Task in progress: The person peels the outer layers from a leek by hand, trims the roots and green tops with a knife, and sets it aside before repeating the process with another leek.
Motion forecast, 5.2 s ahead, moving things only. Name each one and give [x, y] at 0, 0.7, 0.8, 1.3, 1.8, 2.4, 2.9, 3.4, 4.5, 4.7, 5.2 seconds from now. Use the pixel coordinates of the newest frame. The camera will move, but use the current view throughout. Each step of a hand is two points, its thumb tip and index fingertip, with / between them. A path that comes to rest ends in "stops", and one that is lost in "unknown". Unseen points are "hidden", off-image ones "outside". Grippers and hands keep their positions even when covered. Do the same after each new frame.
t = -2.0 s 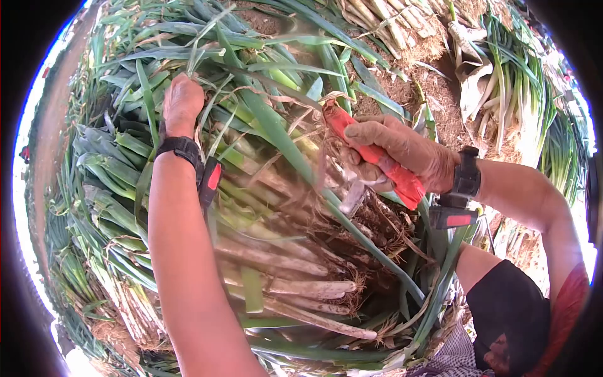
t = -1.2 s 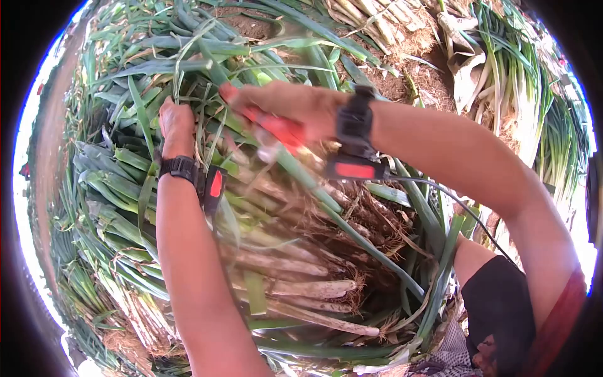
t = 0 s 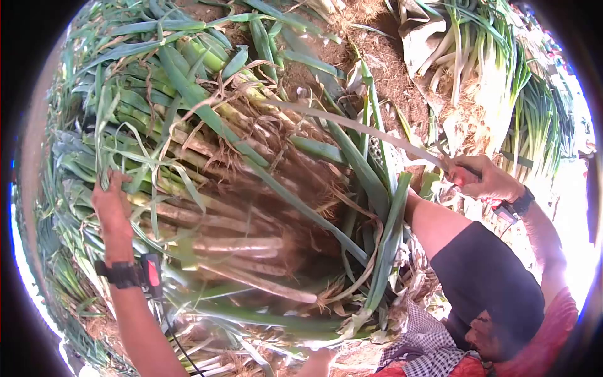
long knife with red handle: [415, 151] [566, 262] [574, 293] [445, 300] [375, 238] [321, 184] [364, 267] outside [369, 339] [370, 343] [356, 369]
handful of thin leek leaf trimmings: [118, 160] [125, 301] [131, 322] outside [249, 276] [261, 176] [290, 236] [370, 333] hidden hidden hidden
bunch of loose green leek leaves: hidden hidden hidden hidden hidden hidden hidden outside [164, 322] [163, 334] [197, 376]
left hand: [117, 172]/[119, 173] outside outside outside [242, 275]/[241, 271] [270, 189]/[262, 187] [295, 248]/[289, 238] [421, 334]/[425, 326] [182, 289]/[173, 282] [196, 285]/[190, 273] [204, 320]/[181, 316]
right hand: [462, 191]/[447, 169] [569, 289]/[566, 268] unknown

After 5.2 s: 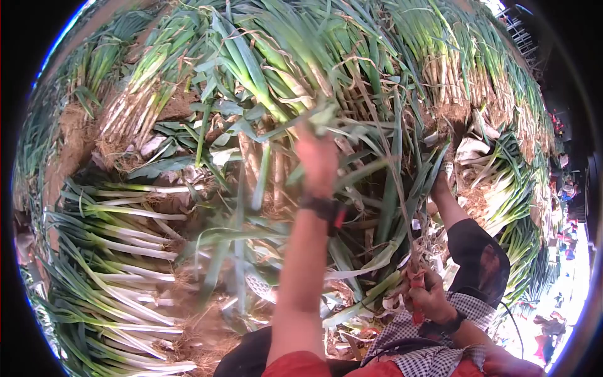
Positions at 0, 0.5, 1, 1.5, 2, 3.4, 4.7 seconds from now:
long knife with red handle: [411, 240] [390, 239] [376, 234] [387, 254] [486, 213] [450, 242] [439, 247]
bunch of loose green leek leaves: [325, 123] [291, 119] [299, 153] [374, 277] hidden hidden hidden
left hand: [323, 130]/[312, 113] [249, 111]/[247, 92] [307, 185]/[308, 185] [362, 315]/[359, 314] [356, 262]/[348, 260] [396, 305]/[380, 297] [534, 294]/[534, 278]
right hand: [410, 292]/[404, 272] [389, 266]/[385, 253] [370, 268]/[367, 254] [397, 304]/[394, 287] [513, 282]/[516, 271] [469, 279]/[475, 272] [510, 316]/[515, 312]

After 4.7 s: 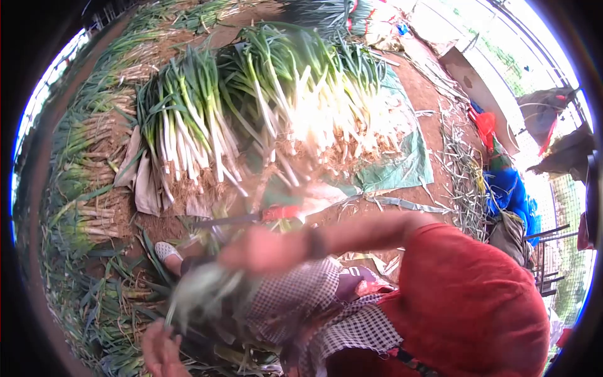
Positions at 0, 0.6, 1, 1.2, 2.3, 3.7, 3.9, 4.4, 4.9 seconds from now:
leek with long green leaves: [167, 376] [167, 376] [167, 376] [167, 376] [167, 376] [167, 376] [167, 376] outside outside
left hand: [166, 342]/[155, 325] [242, 362]/[242, 356] outside outside/[250, 374] outside outside outside outside outside
right hand: [244, 265]/[233, 260] [330, 148]/[326, 137] [237, 228]/[237, 222] [261, 219]/[260, 215] [167, 217]/[169, 206] [197, 365]/[196, 360] [179, 362]/[175, 357] outside outside

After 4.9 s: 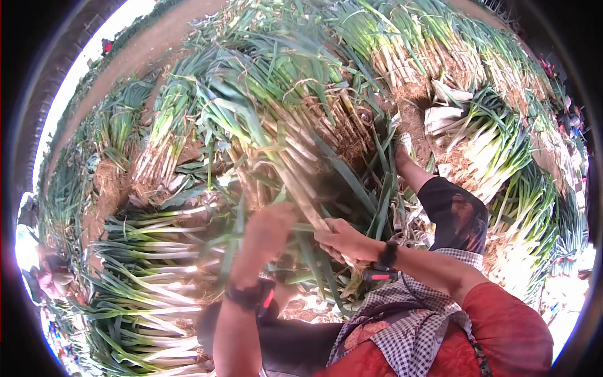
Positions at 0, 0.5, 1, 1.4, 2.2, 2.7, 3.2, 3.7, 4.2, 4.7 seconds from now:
leek with long green leaves: [269, 151] [257, 186] [254, 177] [257, 182] [258, 166] [264, 164] [300, 169] [318, 177] [312, 187] [290, 190]
left hand: [295, 220]/[294, 204] [223, 168]/[230, 161] [241, 169]/[248, 156] [234, 174]/[244, 154] [243, 160]/[250, 145] [246, 160]/[264, 145] [287, 176]/[311, 178] [308, 186]/[322, 189] [310, 203]/[317, 199] [289, 198]/[300, 192]
right hand: [319, 238]/[324, 242] [363, 285]/[366, 262] [293, 202]/[292, 188] [335, 233]/[328, 236] [321, 240]/[314, 226] [317, 268]/[316, 261] [410, 55]/[397, 54] [340, 128]/[317, 114] [332, 153]/[312, 133] [355, 188]/[338, 171]

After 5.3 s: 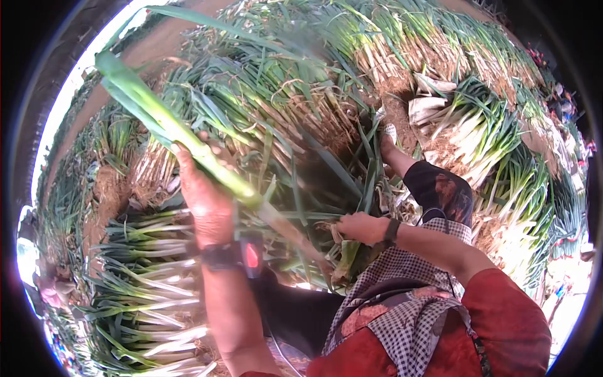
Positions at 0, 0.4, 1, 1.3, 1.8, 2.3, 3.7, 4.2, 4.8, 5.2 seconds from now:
leek with long green leaves: [215, 168] [239, 152] [240, 119] [230, 115] [248, 114] [219, 127] [213, 160] [216, 171] [205, 171] [209, 170]
left hand: [175, 147]/[204, 133] [240, 151]/[243, 134] [268, 149]/[251, 142] [265, 151]/[252, 148] [273, 147]/[263, 146] [228, 150]/[221, 158] [192, 162]/[202, 135] [182, 165]/[216, 149] [158, 171]/[166, 146] [183, 163]/[182, 140]
right hand: [343, 232]/[340, 227] [308, 230]/[311, 218] [308, 207]/[315, 193] [309, 205]/[312, 190] [313, 192]/[313, 177] [305, 204]/[304, 187] [272, 199]/[269, 177] [297, 191]/[295, 189] [302, 194]/[305, 174] [286, 207]/[291, 195]

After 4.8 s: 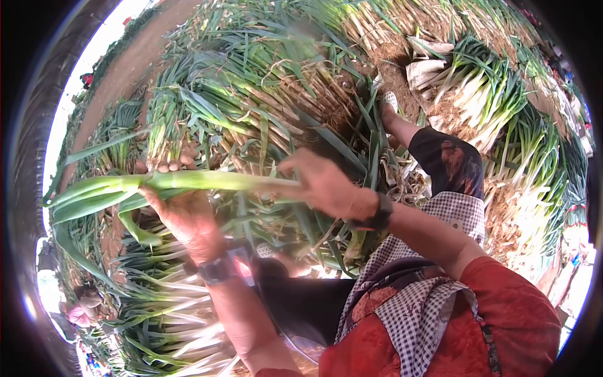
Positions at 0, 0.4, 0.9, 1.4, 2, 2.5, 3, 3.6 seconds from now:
leek with long green leaves: [188, 180] [193, 178] [200, 185] [186, 204] [203, 230] [198, 208] [191, 208] [176, 213]
peeled strip of leek skin: hidden hidden hidden [287, 193] [351, 207] [334, 203] [333, 206] [380, 229]
left hand: [143, 191]/[148, 163] [164, 178]/[161, 155] [150, 193]/[161, 173] [128, 230]/[132, 189] [112, 240]/[127, 198] [129, 207]/[141, 185] [163, 197]/[164, 193] [156, 193]/[153, 192]
right hand: [294, 184]/[294, 163] [280, 199]/[283, 187] [313, 212]/[309, 208] [314, 236]/[306, 228] [382, 208]/[377, 205] [311, 219]/[309, 219] [338, 191]/[322, 184] [414, 215]/[405, 198]

